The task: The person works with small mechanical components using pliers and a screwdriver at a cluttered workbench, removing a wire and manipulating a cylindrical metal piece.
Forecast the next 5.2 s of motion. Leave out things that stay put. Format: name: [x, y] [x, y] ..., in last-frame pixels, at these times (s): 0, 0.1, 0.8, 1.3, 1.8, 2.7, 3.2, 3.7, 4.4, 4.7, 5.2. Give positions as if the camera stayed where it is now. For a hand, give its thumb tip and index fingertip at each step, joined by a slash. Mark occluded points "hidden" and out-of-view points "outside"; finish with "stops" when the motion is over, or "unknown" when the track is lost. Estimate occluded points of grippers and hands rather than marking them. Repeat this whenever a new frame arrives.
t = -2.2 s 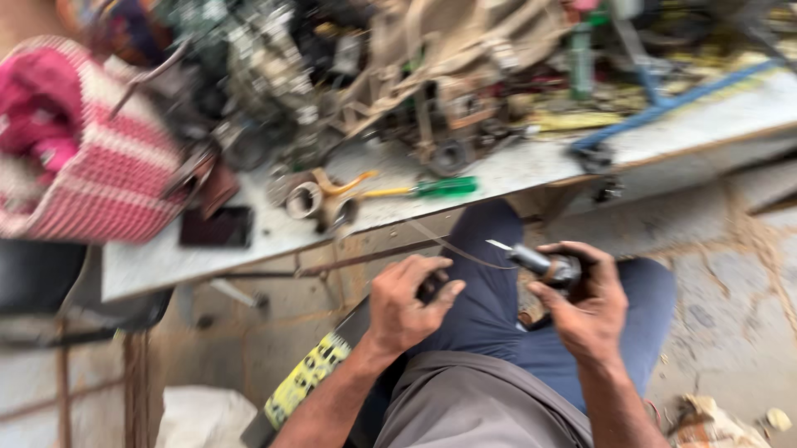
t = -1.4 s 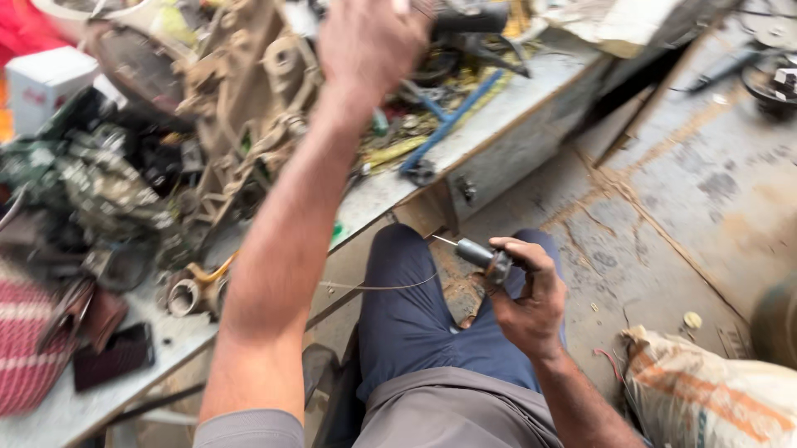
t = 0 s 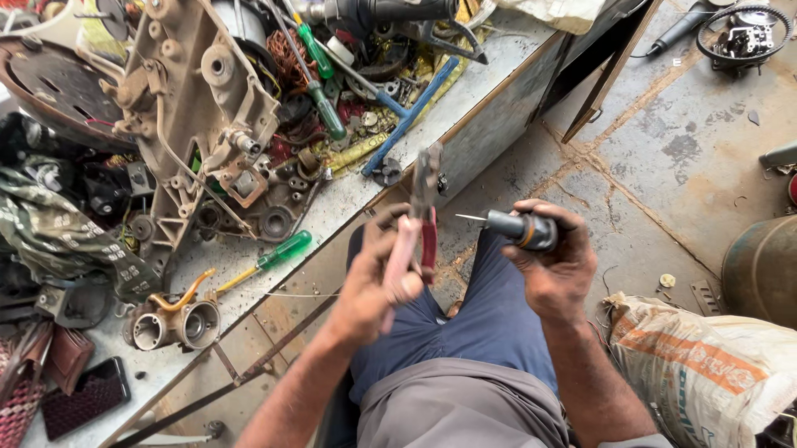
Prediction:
dark cylindrical carburetor slide with needle: [523, 229] [533, 221] [501, 233] [491, 237] [434, 253] [295, 336] [242, 352] [225, 320] [227, 355] [208, 364] [199, 372]
pliers with pink and red handles: [416, 230] [423, 249] [438, 270] [433, 269] [396, 284] [305, 360] [243, 382] [221, 359] [229, 410] [214, 415] [205, 418]
long screwdriver with yellow shaft and green handle: [255, 269] [255, 269] [255, 269] [255, 269] [255, 269] [255, 269] [256, 272] [365, 207] [425, 323] [356, 333] [310, 347]
left hand: [415, 276]/[426, 222] [425, 311]/[439, 258] [451, 320]/[436, 301] [442, 309]/[433, 291] [408, 295]/[383, 248] [328, 350]/[327, 340] [270, 374]/[248, 367] [247, 346]/[235, 344] [241, 411]/[239, 405] [225, 422]/[236, 396] [216, 427]/[232, 394]
right hand: [503, 251]/[537, 212] [527, 249]/[545, 200] [505, 254]/[510, 214] [490, 260]/[496, 219] [425, 276]/[434, 233] [300, 343]/[272, 287] [289, 262]/[275, 244] [417, 200]/[407, 188] [470, 318]/[458, 306] [403, 333]/[376, 314] [358, 348]/[325, 334]

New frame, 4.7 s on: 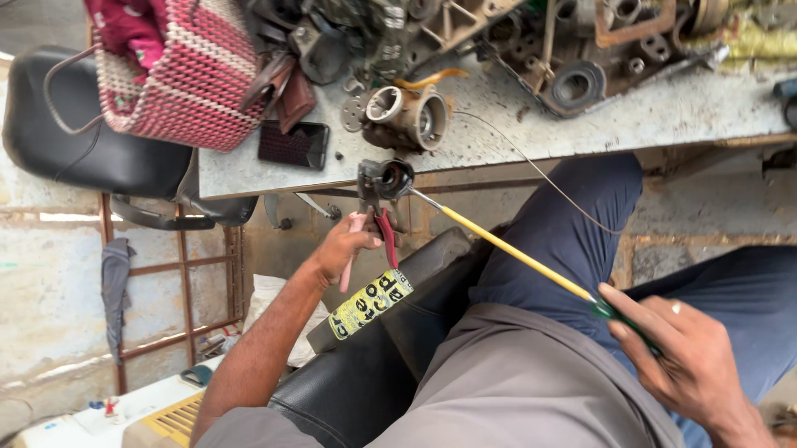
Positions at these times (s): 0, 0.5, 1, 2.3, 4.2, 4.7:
dark cylindrical carburetor slide with needle: [387, 179] [379, 182] [378, 181] [397, 180] [433, 192] [420, 199]
pliers with pink and red handles: [367, 225] [363, 224] [364, 223] [377, 220] [406, 224] [399, 223]
long screwdriver with yellow shaft and green handle: [560, 280] [521, 266] [505, 260] [515, 221] hidden [606, 301]
left hand: [374, 240]/[390, 223] [368, 239]/[390, 221] [371, 236]/[391, 218] [387, 226]/[391, 227] [401, 241]/[417, 234] [397, 239]/[422, 227]
right hand: [613, 325]/[606, 285] [571, 309]/[558, 272] [548, 306]/[535, 262] [555, 252]/[538, 227] unknown

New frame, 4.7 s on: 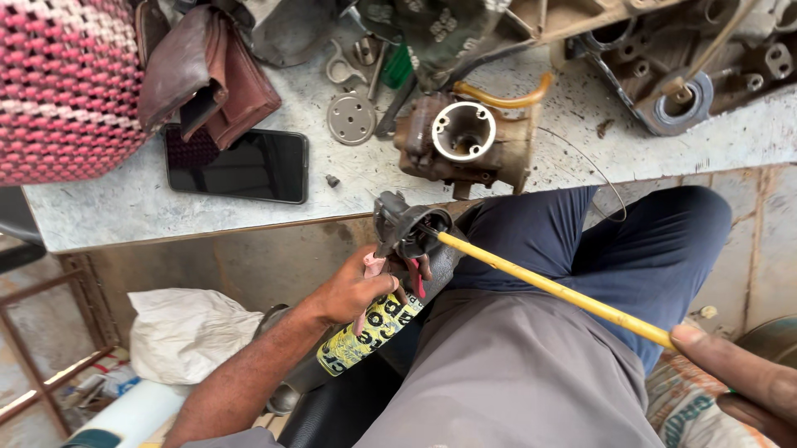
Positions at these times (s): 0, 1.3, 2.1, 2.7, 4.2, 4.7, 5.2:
dark cylindrical carburetor slide with needle: [411, 227] [415, 219] [437, 217] [445, 215] [458, 223] [456, 217] [442, 199]
pliers with pink and red handles: [389, 264] [395, 264] [399, 260] [403, 257] [414, 260] [409, 258] [404, 251]
long screwdriver with yellow shaft and green handle: [623, 320] [652, 336] [695, 317] hidden hidden hidden [704, 300]
left hand: [392, 286]/[421, 266] [397, 293]/[428, 265] [405, 285]/[425, 275] [406, 283]/[424, 273] [412, 282]/[429, 276] [410, 280]/[423, 271] [405, 277]/[427, 267]
right hand: [708, 345]/[714, 304] [714, 352]/[721, 313] [754, 335]/[764, 296] unknown

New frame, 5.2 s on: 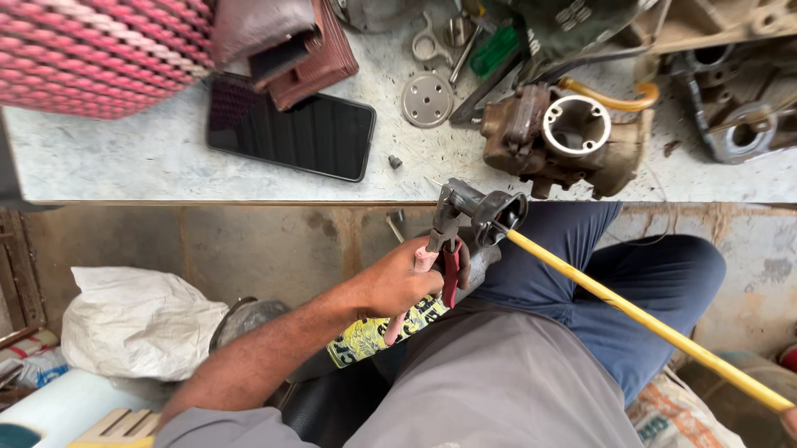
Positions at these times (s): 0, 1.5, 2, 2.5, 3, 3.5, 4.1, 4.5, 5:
dark cylindrical carburetor slide with needle: [486, 210] [523, 199] [536, 209] [538, 205] [534, 207] [532, 205] [530, 203] [522, 207] [524, 209]
pliers with pink and red handles: [436, 256] [462, 265] [470, 273] [467, 265] [462, 265] stops
long screwdriver with yellow shaft and green handle: [685, 345] hidden [783, 415] outside outside outside outside outside outside
left hand: [434, 284]/[456, 277] [462, 292]/[490, 283] [468, 297]/[494, 291] [461, 290]/[495, 279] [455, 293]/[494, 283] [451, 293]/[491, 278] stops

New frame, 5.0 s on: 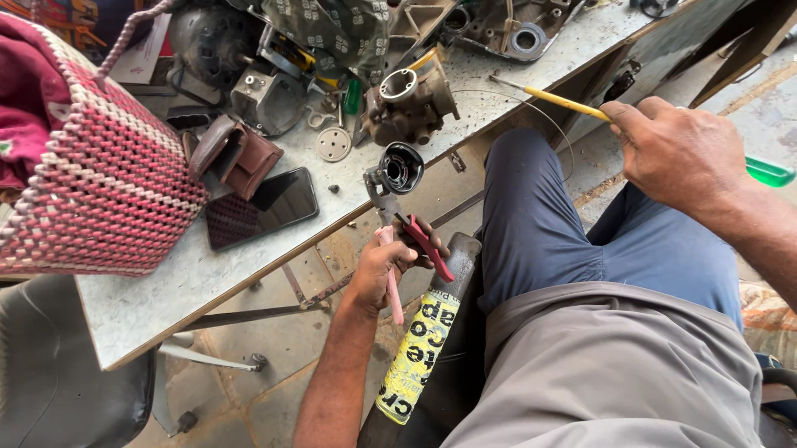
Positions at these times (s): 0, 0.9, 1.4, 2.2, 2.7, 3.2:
dark cylindrical carburetor slide with needle: [396, 169] [392, 209] [390, 223] [386, 224] [389, 218] [395, 204]
pliers with pink and red handles: [397, 233] [400, 253] stops
long screwdriver with yellow shaft and green handle: [635, 126] [741, 254] [652, 265] [593, 278] [574, 273] [568, 246]
left hand: [406, 253]/[426, 227] [405, 274]/[426, 241] [405, 286]/[426, 252] stops
right hand: [619, 130]/[609, 103] [691, 225]/[666, 205] [691, 316]/[681, 275] [652, 318]/[618, 292] [637, 321]/[593, 292] [638, 303]/[586, 267]

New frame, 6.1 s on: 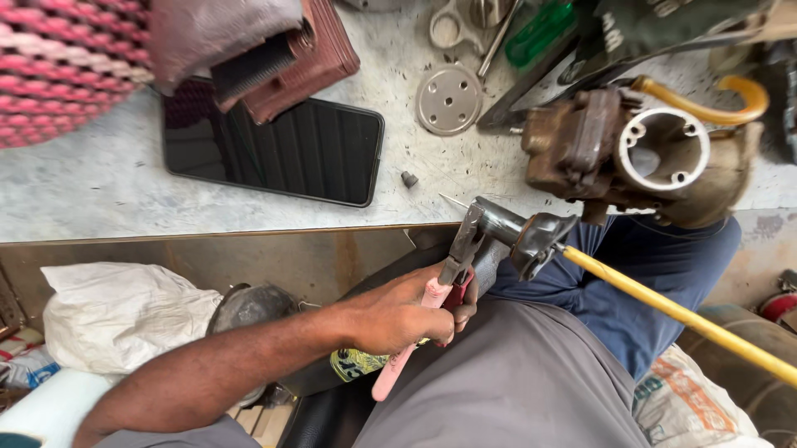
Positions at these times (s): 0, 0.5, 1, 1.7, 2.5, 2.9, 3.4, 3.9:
dark cylindrical carburetor slide with needle: [523, 235] [502, 225] [472, 209] [474, 236] [540, 290] [550, 270] [632, 256] [736, 256]
pliers with pink and red handles: [442, 286] [435, 285] [423, 284] [457, 325] [513, 392] [518, 375] [563, 369] [574, 399]
left hand: [444, 335]/[454, 314] [443, 329]/[461, 305] [423, 332]/[457, 297] [459, 370]/[491, 322] [524, 438]/[559, 333] [525, 425]/[556, 320] [561, 423]/[590, 330] [583, 432]/[599, 357]

